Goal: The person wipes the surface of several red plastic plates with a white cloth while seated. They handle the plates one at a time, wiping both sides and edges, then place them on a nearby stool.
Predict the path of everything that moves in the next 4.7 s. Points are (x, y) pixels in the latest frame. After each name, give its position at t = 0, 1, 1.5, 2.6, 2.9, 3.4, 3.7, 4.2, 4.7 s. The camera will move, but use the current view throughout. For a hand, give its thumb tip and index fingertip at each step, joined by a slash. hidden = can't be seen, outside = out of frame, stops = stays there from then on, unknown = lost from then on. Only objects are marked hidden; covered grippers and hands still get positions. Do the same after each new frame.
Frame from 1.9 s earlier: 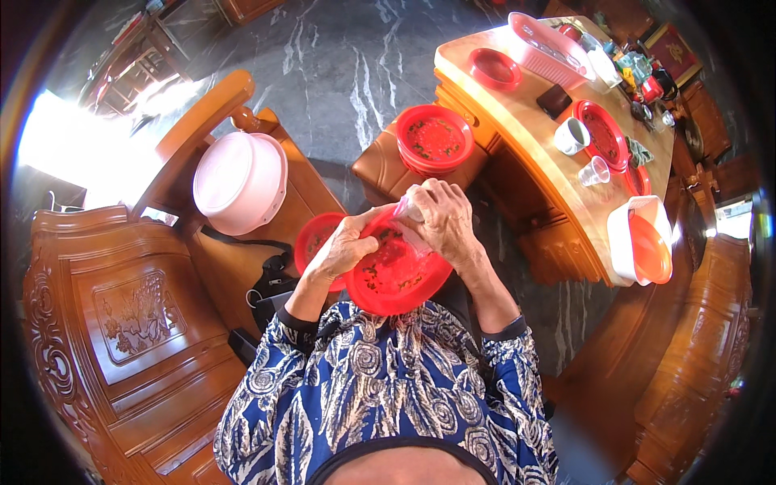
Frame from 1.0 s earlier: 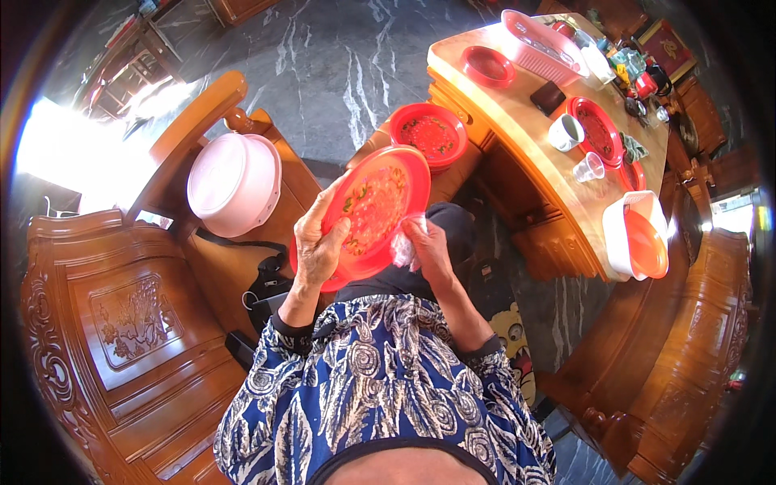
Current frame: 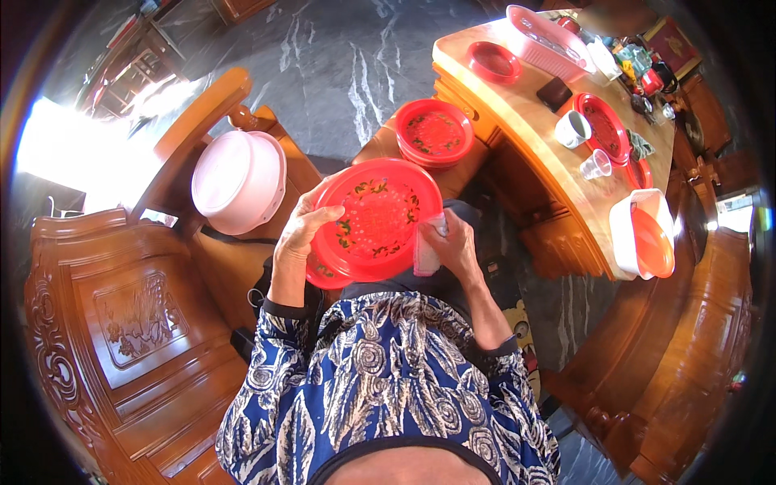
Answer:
red plastic plate with floral pattern: (377, 219) (382, 197) (375, 212) (388, 226) (398, 255) (399, 253) (391, 236) (389, 208) (390, 256)
white and pink cloth: (428, 247) (406, 247) (417, 250) (435, 227) (426, 215) (427, 216) (433, 229) (432, 241) (411, 211)
left hand: (347, 212)/(354, 180) (354, 213)/(343, 170) (337, 215)/(345, 174) (362, 237)/(369, 191) (374, 248)/(388, 209) (375, 246)/(392, 203) (367, 236)/(375, 193) (340, 218)/(351, 174) (383, 237)/(400, 209)
right hand: (424, 226)/(434, 222) (409, 224)/(399, 232) (417, 228)/(414, 229) (429, 209)/(439, 209) (418, 208)/(427, 193) (418, 204)/(432, 191) (433, 211)/(439, 213) (429, 221)/(426, 222) (404, 215)/(415, 193)

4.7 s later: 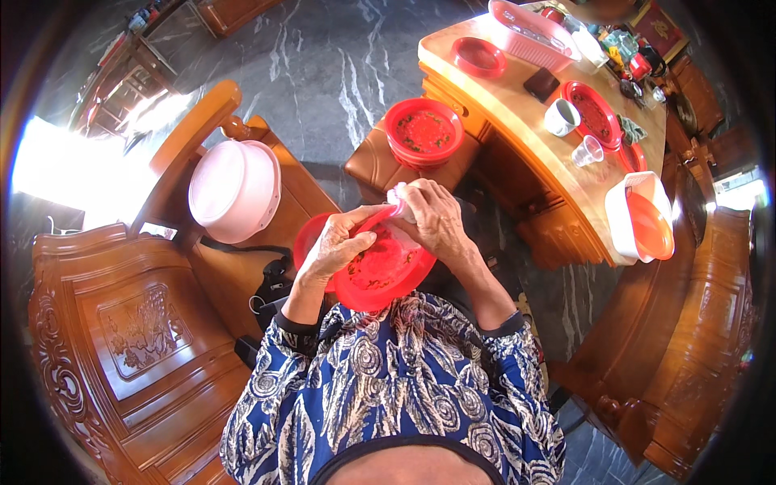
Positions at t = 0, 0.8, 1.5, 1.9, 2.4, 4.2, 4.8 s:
red plastic plate with floral pattern: (383, 257) (371, 205) (398, 218) (404, 218) (377, 201) (423, 220) (428, 218)
white and pink cloth: (401, 211) (407, 245) (426, 189) (404, 181) (381, 238) (397, 197) (441, 250)
left hand: (374, 239)/(390, 209) (334, 210)/(328, 171) (362, 227)/(360, 181) (373, 221)/(372, 182) (331, 198)/(336, 171) (362, 181)/(392, 181) (375, 173)/(402, 175)
right hand: (395, 215)/(405, 193) (407, 221)/(400, 229) (417, 197)/(441, 173) (400, 205)/(408, 179) (393, 265)/(372, 244) (401, 219)/(390, 201) (446, 265)/(441, 259)

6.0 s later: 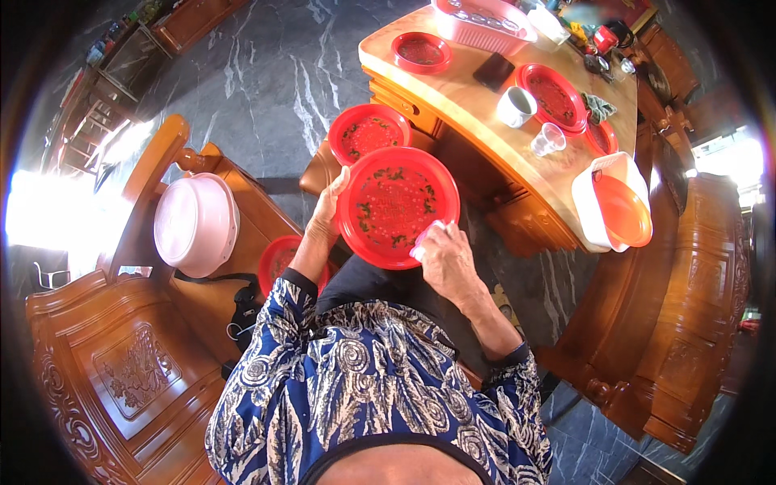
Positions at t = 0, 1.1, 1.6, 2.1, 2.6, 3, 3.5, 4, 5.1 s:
red plastic plate with floral pattern: (396, 207) (394, 209) (390, 205) (383, 232) (391, 247) (386, 222) (385, 243) (384, 248) (382, 252)
white and pink cloth: (426, 241) (416, 228) (373, 250) (430, 243) (453, 245) (448, 254) (446, 245) (422, 234) (433, 241)
left hand: (342, 168)/(366, 168) (365, 195)/(371, 167) (356, 189)/(362, 172) (361, 208)/(367, 212) (357, 217)/(351, 233) (323, 198)/(326, 204) (351, 218)/(349, 232) (379, 224)/(375, 233) (367, 217)/(367, 229)
right hand: (421, 254)/(422, 247) (414, 233)/(421, 228) (376, 257)/(383, 229) (421, 236)/(423, 222) (452, 240)/(443, 222) (457, 251)/(445, 227) (438, 237)/(435, 227) (410, 226)/(414, 220) (425, 233)/(427, 225)

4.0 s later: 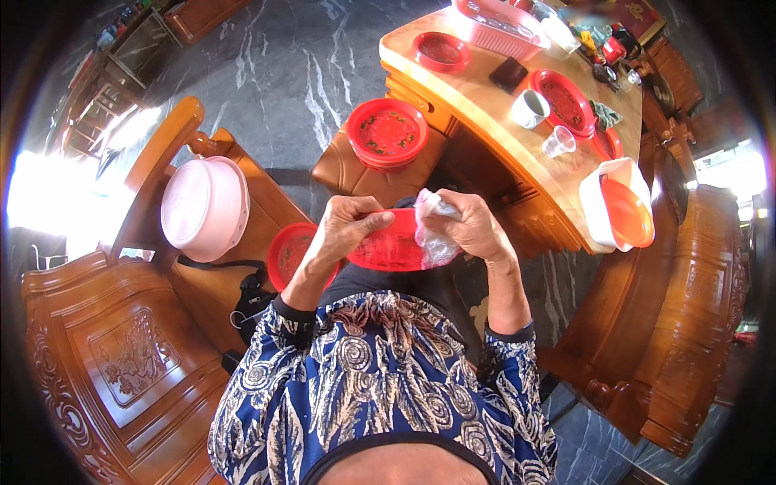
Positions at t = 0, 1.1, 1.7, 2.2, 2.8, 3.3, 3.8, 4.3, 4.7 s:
red plastic plate with floral pattern: (395, 240) (393, 244) (394, 243) (393, 226) (390, 256) (375, 232) (386, 238) (390, 260) (395, 261)
white and pink cloth: (434, 228) (444, 236) (440, 225) (461, 246) (412, 242) (439, 227) (448, 241) (430, 249) (407, 240)
left hand: (391, 216)/(387, 225) (380, 209)/(378, 221) (367, 204)/(369, 215) (332, 189)/(337, 199) (390, 235)/(388, 235) (323, 200)/(332, 206) (349, 199)/(357, 196) (389, 231)/(392, 234) (394, 228)/(404, 228)
right hand: (422, 219)/(426, 214) (437, 228)/(439, 220) (431, 213)/(428, 208) (463, 238)/(455, 222) (406, 242)/(410, 229) (436, 213)/(425, 207) (448, 232)/(440, 221) (422, 244)/(428, 235) (395, 234)/(407, 233)

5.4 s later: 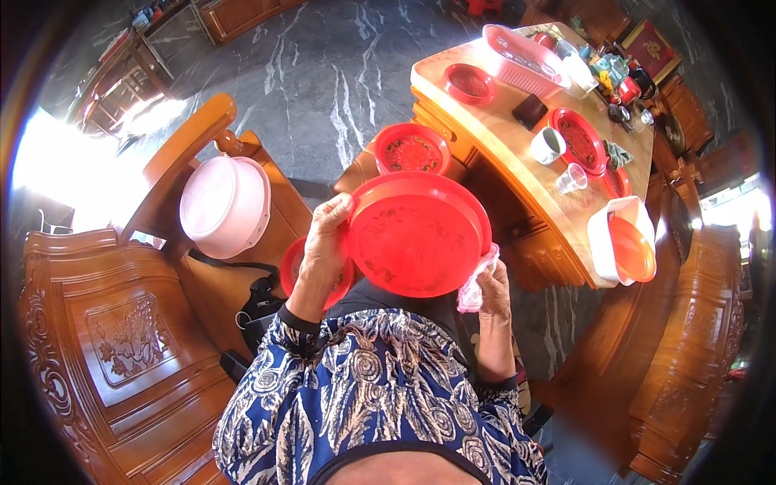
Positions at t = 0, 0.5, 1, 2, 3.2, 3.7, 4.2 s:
red plastic plate with floral pattern: (417, 235) (419, 254) (411, 280) (415, 255) (416, 249) (405, 277) (403, 259)
white and pink cloth: (478, 280) (480, 270) (443, 271) (476, 274) (478, 269) (432, 268) (461, 258)
left hand: (349, 202)/(351, 207) (382, 221)/(383, 228) (419, 262)/(422, 259) (381, 214)/(384, 228) (367, 214)/(371, 226) (413, 259)/(411, 259) (373, 227)/(376, 234)
right hand: (482, 272)/(475, 256) (487, 257)/(478, 245) (437, 269)/(439, 258) (480, 263)/(472, 249) (484, 256)/(475, 240) (424, 263)/(426, 251) (463, 242)/(455, 246)

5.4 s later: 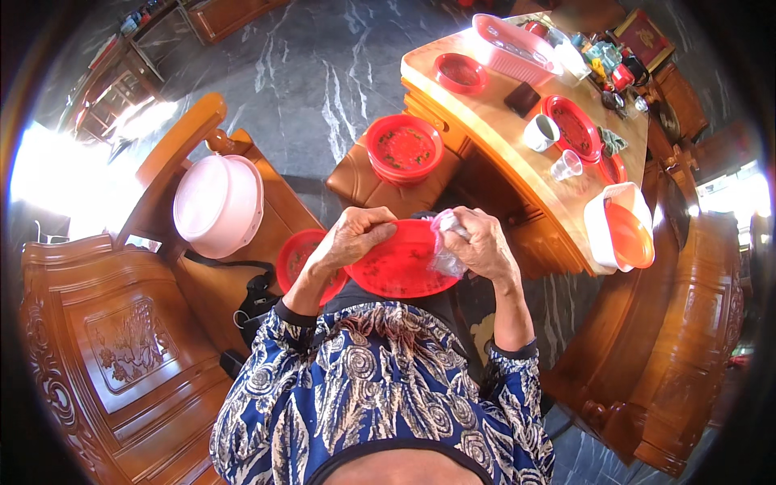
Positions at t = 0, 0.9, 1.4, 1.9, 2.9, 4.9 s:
red plastic plate with floral pattern: (403, 258) (397, 241) (400, 266) (400, 260) (408, 260) (410, 274)
white and pink cloth: (447, 244) (462, 271) (451, 268) (453, 257) (464, 262) (436, 247)
left hand: (397, 231)/(397, 236) (348, 201)/(356, 209) (393, 240)/(396, 239) (381, 229)/(384, 233) (391, 230)/(388, 240) (398, 232)/(399, 240)
right hand: (442, 236)/(444, 225) (463, 254)/(463, 257) (440, 262)/(445, 258) (443, 249)/(446, 248) (466, 254)/(462, 252) (431, 238)/(434, 230)

